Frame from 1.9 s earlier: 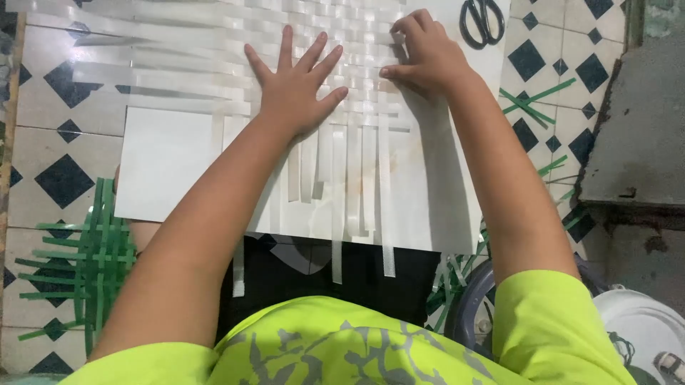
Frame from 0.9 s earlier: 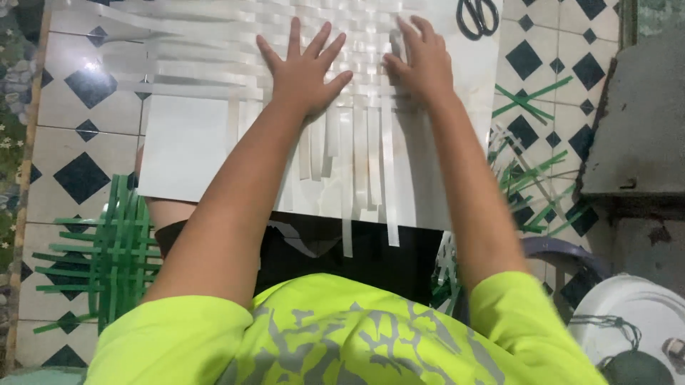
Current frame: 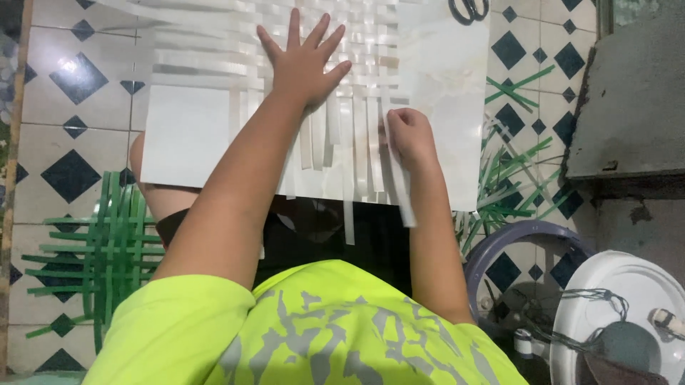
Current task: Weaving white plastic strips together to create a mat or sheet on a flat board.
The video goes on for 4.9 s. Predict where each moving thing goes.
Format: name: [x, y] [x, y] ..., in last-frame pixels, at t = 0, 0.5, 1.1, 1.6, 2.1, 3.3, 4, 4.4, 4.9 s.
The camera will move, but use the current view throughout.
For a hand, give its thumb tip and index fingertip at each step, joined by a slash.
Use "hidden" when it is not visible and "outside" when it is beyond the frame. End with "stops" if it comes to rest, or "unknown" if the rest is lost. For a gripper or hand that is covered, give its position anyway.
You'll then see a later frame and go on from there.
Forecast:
woven white plastic strip mat: [319, 35] [319, 35] [319, 34] [321, 30] [320, 30] [315, 37] [300, 46] [297, 41] [301, 39]
left hand: [350, 61]/[342, 26] [350, 62]/[342, 27] [349, 59]/[342, 24] [349, 59]/[343, 25] [349, 60]/[344, 27] [319, 36]/[329, 11] [296, 61]/[288, 26] stops
right hand: [395, 114]/[383, 124] [391, 106]/[384, 125] [402, 56]/[400, 38] [386, 75]/[388, 32] [383, 74]/[386, 30] [360, 168]/[357, 151] [313, 173]/[326, 158] [329, 170]/[341, 185] [333, 159]/[328, 157]

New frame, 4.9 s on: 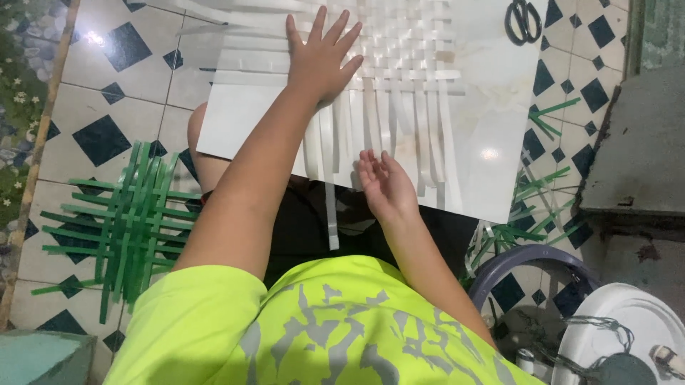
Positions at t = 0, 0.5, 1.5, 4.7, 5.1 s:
woven white plastic strip mat: [370, 36] [371, 40] [383, 44] [389, 33] [393, 33]
left hand: [360, 56]/[360, 24] [361, 55]/[359, 24] [374, 61]/[369, 28] [365, 13]/[369, 20] [429, 58]/[442, 49]
right hand: [383, 155]/[376, 153] [384, 140]/[384, 138] [382, 145]/[366, 157] [447, 168]/[451, 143] [436, 158]/[445, 139]

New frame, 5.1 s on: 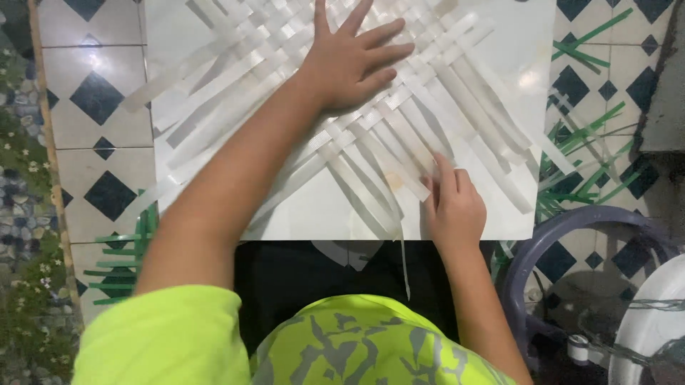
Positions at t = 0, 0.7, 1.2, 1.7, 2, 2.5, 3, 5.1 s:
woven white plastic strip mat: [345, 45] [351, 45] [346, 43] [340, 38] [335, 41] [338, 40] [336, 43] [341, 31]
left hand: [393, 72]/[412, 49] [391, 55]/[415, 51] [356, 55]/[393, 26] [287, 23]/[324, 1] [304, 29]/outside [307, 20]/[296, 12] [315, 11]/[296, 6] unknown
right hand: [431, 180]/[437, 157] [454, 176]/[436, 136] [449, 183]/[430, 142] [392, 93]/[388, 66] [353, 75]/[361, 35] [362, 90]/[363, 30] [363, 85]/[359, 33] [363, 82]/[358, 37]

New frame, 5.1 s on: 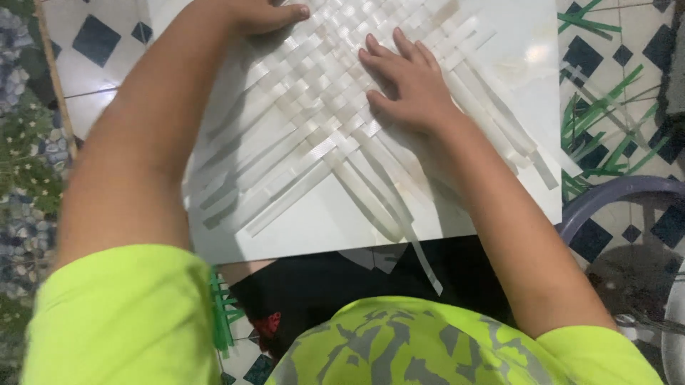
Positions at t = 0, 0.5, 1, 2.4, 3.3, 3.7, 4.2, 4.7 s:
woven white plastic strip mat: [342, 48] [344, 71] [379, 100] [379, 92] [378, 97] [396, 84] [347, 52] [336, 102]
right hand: [371, 94]/[360, 50] [370, 112]/[368, 90] [373, 212]/[373, 224] [395, 191]/[389, 212] [403, 228]/[420, 254] [404, 42]/[375, 31] outside [411, 36]/[396, 25]

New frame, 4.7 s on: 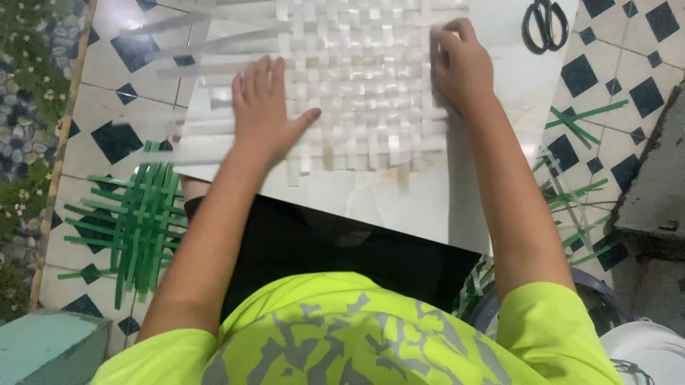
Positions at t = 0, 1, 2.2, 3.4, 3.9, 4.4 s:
woven white plastic strip mat: [362, 77] [357, 91] [363, 139] [359, 136] [357, 135] [348, 133]
left hand: [320, 106]/[279, 59] [299, 84]/[273, 48] [302, 120]/[314, 87] [290, 86]/[275, 58] [274, 83]/[273, 53] [266, 60]/[265, 48]
right hand: [443, 53]/[434, 39] [444, 87]/[432, 74] [458, 123]/[472, 95] [443, 109]/[443, 95] [447, 95]/[462, 111] [415, 92]/[414, 87]

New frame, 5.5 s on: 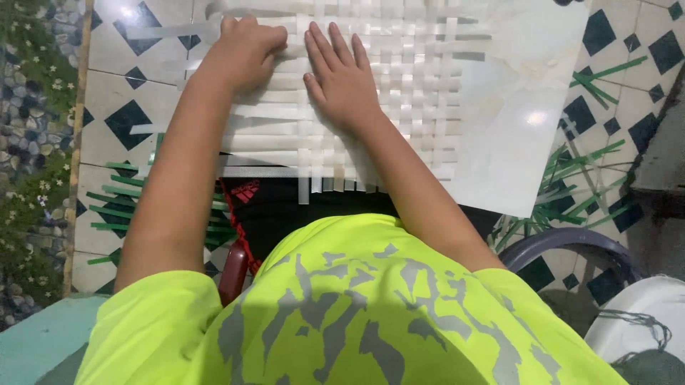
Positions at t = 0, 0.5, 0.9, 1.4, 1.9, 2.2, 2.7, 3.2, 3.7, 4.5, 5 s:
woven white plastic strip mat: [380, 96] [379, 99] [378, 102] [376, 102] [383, 104] [386, 104] [382, 106] [380, 105] [375, 105] stops
left hand: [264, 48]/[270, 55] [250, 52]/[257, 57] [246, 52]/[246, 51] [325, 61]/[303, 28] [314, 66]/[300, 51] [310, 64]/[299, 55] [311, 62]/[299, 61] [305, 64]/[304, 41] [303, 66]/[307, 42] [305, 65]/[308, 33] [303, 64]/[301, 54]
right hand: [307, 73]/[307, 32] [309, 76]/[308, 34] [310, 80]/[309, 38] [406, 54]/[412, 33] [466, 69]/[461, 53] [442, 87]/[461, 55] [437, 89]/[463, 68] [452, 91]/[461, 53] [450, 98]/[455, 55] [450, 116]/[456, 58] [447, 113]/[457, 53]

